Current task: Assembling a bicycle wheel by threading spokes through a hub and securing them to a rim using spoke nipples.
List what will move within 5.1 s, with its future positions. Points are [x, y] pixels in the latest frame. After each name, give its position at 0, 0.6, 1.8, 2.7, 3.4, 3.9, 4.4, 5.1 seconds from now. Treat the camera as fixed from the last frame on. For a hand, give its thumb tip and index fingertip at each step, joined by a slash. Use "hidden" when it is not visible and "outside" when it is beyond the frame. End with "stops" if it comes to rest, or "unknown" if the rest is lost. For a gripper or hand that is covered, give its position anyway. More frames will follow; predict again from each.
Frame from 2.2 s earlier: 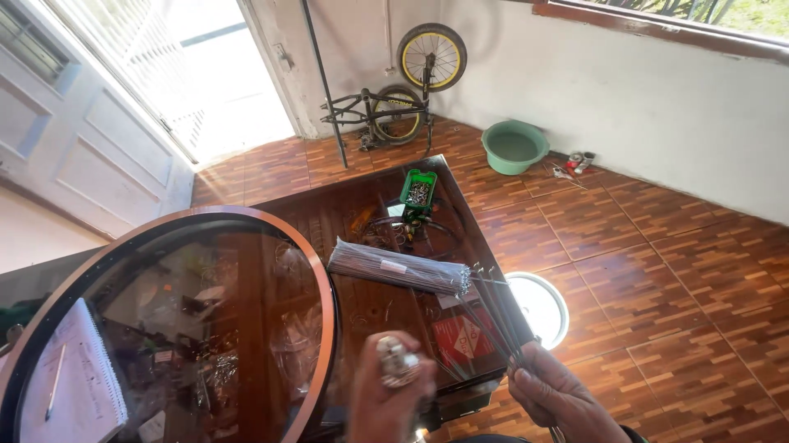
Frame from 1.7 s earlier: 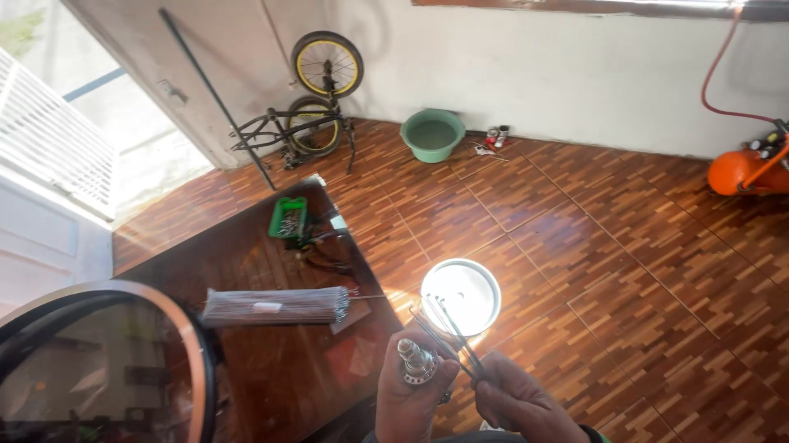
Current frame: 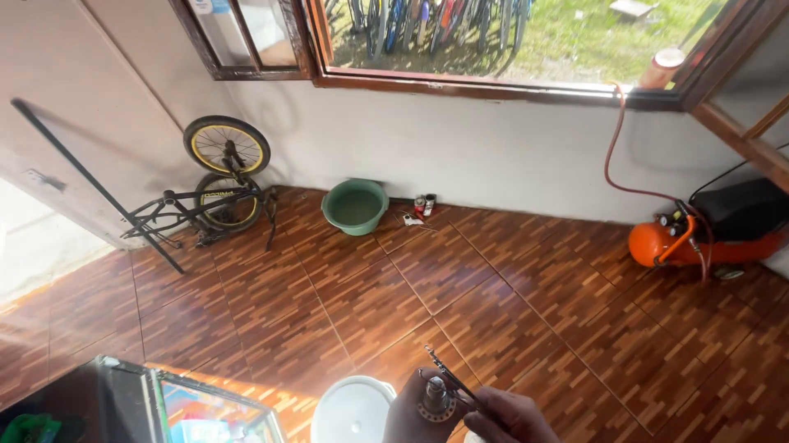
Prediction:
silver bicycle wheel hub: [435, 399] [471, 321] [454, 123] [411, 81] [382, 61] [380, 45] [389, 51] [398, 44]
small bunch of metal spokes: [462, 389] [628, 235] [502, 19] [415, 25] [386, 76] [372, 50] [388, 46] outside
left hand: [470, 405]/[448, 386] [484, 340]/[478, 290] [457, 140]/[455, 107] [416, 97]/[414, 66] [392, 46]/[394, 55] [385, 32]/[389, 40] [400, 39]/[394, 44] [379, 31]/[384, 48]
right hand: [469, 422]/[458, 411] [585, 272]/[567, 272] [490, 49]/[480, 49] [444, 31]/[427, 35] [413, 72]/[414, 82] [396, 49]/[398, 58] [405, 41]/[409, 50] outside

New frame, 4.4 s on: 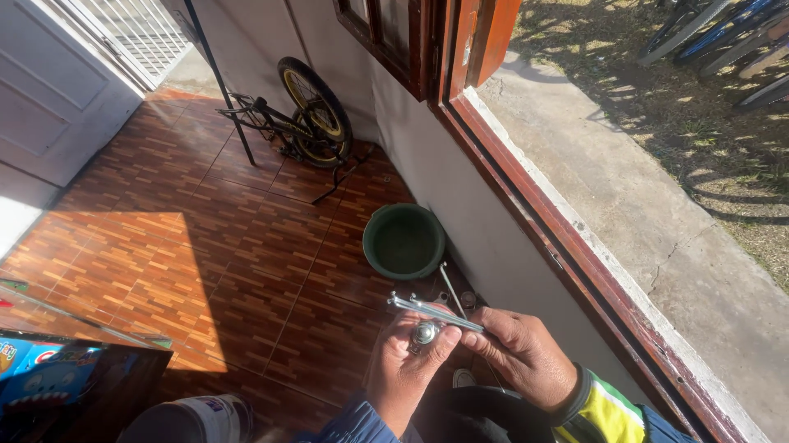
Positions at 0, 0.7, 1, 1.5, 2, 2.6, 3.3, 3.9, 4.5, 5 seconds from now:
silver bicycle wheel hub: [424, 335] [430, 352] [429, 358] [434, 360] [431, 363] [418, 356] [422, 369] [410, 365] [402, 373] [404, 376]
small bunch of metal spokes: [444, 316] [606, 294] [600, 295] [579, 317] [436, 401] [474, 280] [423, 313] [408, 326] [559, 337] [505, 370]
left hand: [454, 337]/[451, 326] [408, 327]/[435, 315] [409, 332]/[432, 314] [411, 338]/[435, 316] [408, 340]/[432, 320] [398, 325]/[423, 329] [418, 327]/[433, 336] [399, 331]/[419, 326] [371, 330]/[412, 326] [376, 331]/[416, 326]
right hand: [465, 342]/[465, 348] [540, 324]/[531, 321] [532, 322]/[526, 324] [510, 337]/[504, 339] [453, 387]/[440, 366] [511, 322]/[497, 321] [459, 349]/[453, 356] [433, 359]/[426, 357] [477, 346]/[474, 350] [440, 359]/[443, 354]

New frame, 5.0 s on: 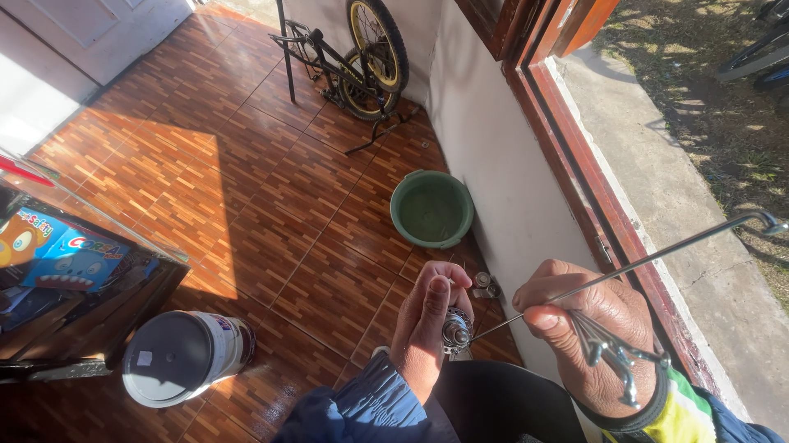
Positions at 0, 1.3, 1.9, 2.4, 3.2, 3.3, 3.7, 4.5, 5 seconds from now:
silver bicycle wheel hub: [455, 331] [448, 324] [479, 340] [471, 328] [468, 326] [466, 327] [468, 329] [463, 336] [461, 334]
small bunch of metal spokes: [600, 341] [480, 328] [474, 278] [479, 274] [482, 269] [507, 261] [485, 287] [633, 368] [576, 374]
left hand: [437, 280]/[469, 286] [433, 276]/[461, 285] [492, 295]/[502, 296] [483, 282]/[490, 302] [481, 283]/[491, 302] [477, 282]/[486, 304] [476, 288]/[487, 294] [453, 279]/[480, 285] [450, 277]/[478, 282]
right hand: [525, 317]/[523, 314] [500, 348]/[503, 261] [517, 319]/[499, 323] [512, 312]/[499, 317] [515, 310]/[505, 315] [527, 300]/[516, 302] [500, 323]/[494, 325] [531, 326]/[528, 323] [508, 335]/[511, 331]

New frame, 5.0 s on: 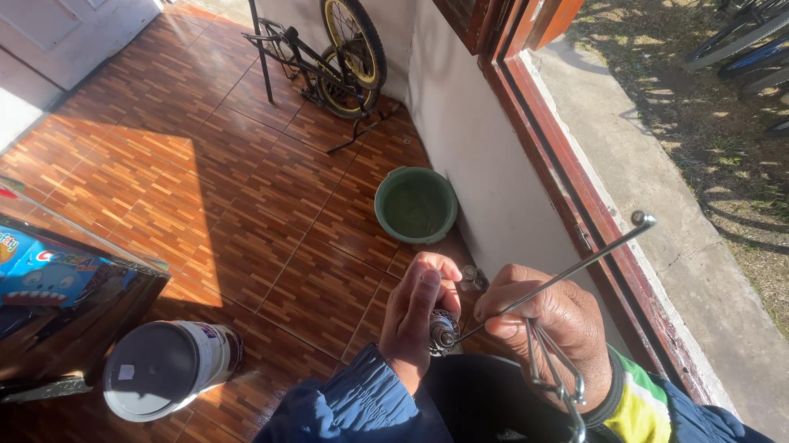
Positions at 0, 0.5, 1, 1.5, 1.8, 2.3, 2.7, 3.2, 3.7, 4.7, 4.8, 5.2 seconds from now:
silver bicycle wheel hub: [443, 332] [432, 324] [436, 326] [420, 302] [422, 318] [435, 322] [431, 317] [428, 313] [432, 314] [438, 327] [437, 326] [430, 321]
small bunch of metal spokes: [551, 367] [503, 308] [414, 241] [422, 254] [454, 252] [447, 271] [445, 267] [475, 255] [497, 248] [549, 334] [507, 339] [496, 317]
left hand: [429, 276]/[459, 279] [417, 270]/[447, 274] [423, 266]/[458, 277] [391, 256]/[428, 267] [416, 266]/[437, 272] [433, 278]/[452, 284] [432, 270]/[449, 283] [428, 269]/[440, 286] [426, 268]/[447, 275] [431, 277]/[452, 289] [431, 277]/[451, 289] [424, 273]/[444, 280]
right hand: [484, 331]/[487, 327] [501, 312]/[481, 266] [449, 304]/[434, 314] [440, 291]/[415, 291] [486, 288]/[470, 292] [476, 306]/[469, 309] [474, 303]/[469, 307] [491, 280]/[482, 282] [502, 288]/[496, 295] [485, 323]/[482, 320] [479, 330]/[471, 328] [493, 328]/[480, 265]

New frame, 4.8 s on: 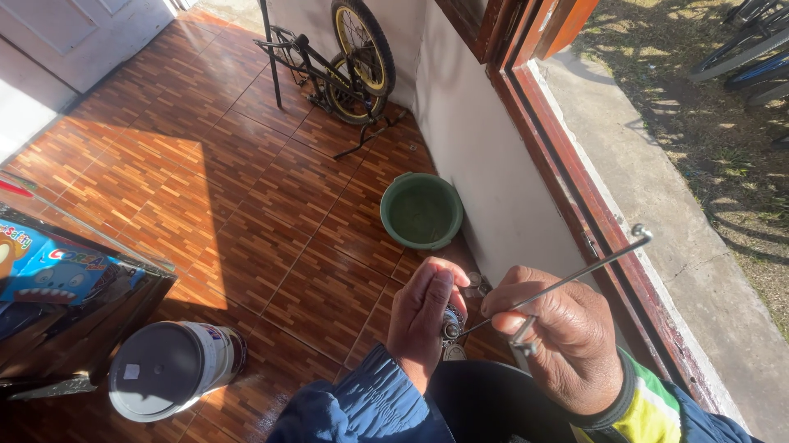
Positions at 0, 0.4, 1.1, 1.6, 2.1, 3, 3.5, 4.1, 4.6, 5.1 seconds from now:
silver bicycle wheel hub: [450, 325] [443, 319] [454, 325] [443, 304] [453, 324] [450, 316] [444, 316] [436, 312] [443, 317] [447, 319]
small bunch of metal spokes: [525, 335] [512, 315] [439, 250] [446, 262] [472, 273] [462, 276] [482, 260] [689, 325] [667, 374] [472, 359]
left hand: [445, 276]/[464, 288] [438, 272]/[457, 279] [452, 272]/[481, 292] [421, 255]/[454, 269] [459, 276]/[472, 291] [452, 272]/[461, 292] [447, 272]/[456, 291] [407, 266]/[447, 267] [407, 270]/[457, 269] [412, 272]/[461, 268]
right hand: [497, 325]/[488, 323] [509, 325]/[496, 264] [466, 305]/[446, 321] [467, 294]/[449, 278] [500, 304]/[491, 307] [490, 302]/[480, 304] [490, 292]/[479, 291] [595, 302]/[581, 304] [548, 322]/[541, 319] [471, 339]/[465, 324]

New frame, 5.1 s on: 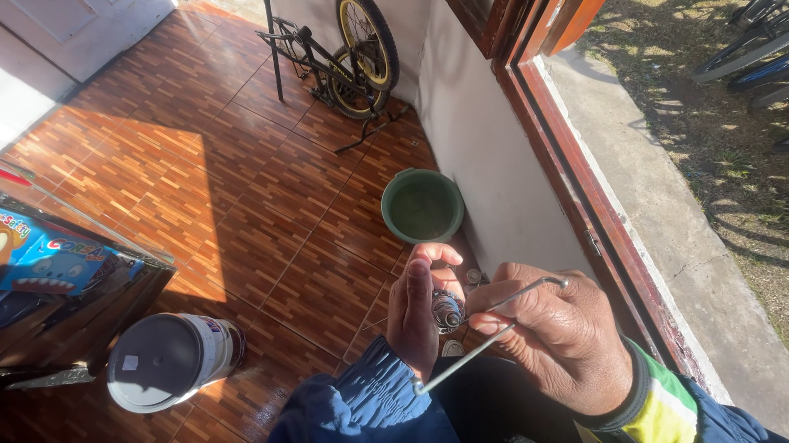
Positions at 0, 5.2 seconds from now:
left hand: [412, 265]/[460, 262] [156, 376]/[180, 341]
right hand: [473, 332]/[467, 317] [35, 377]/[35, 380]

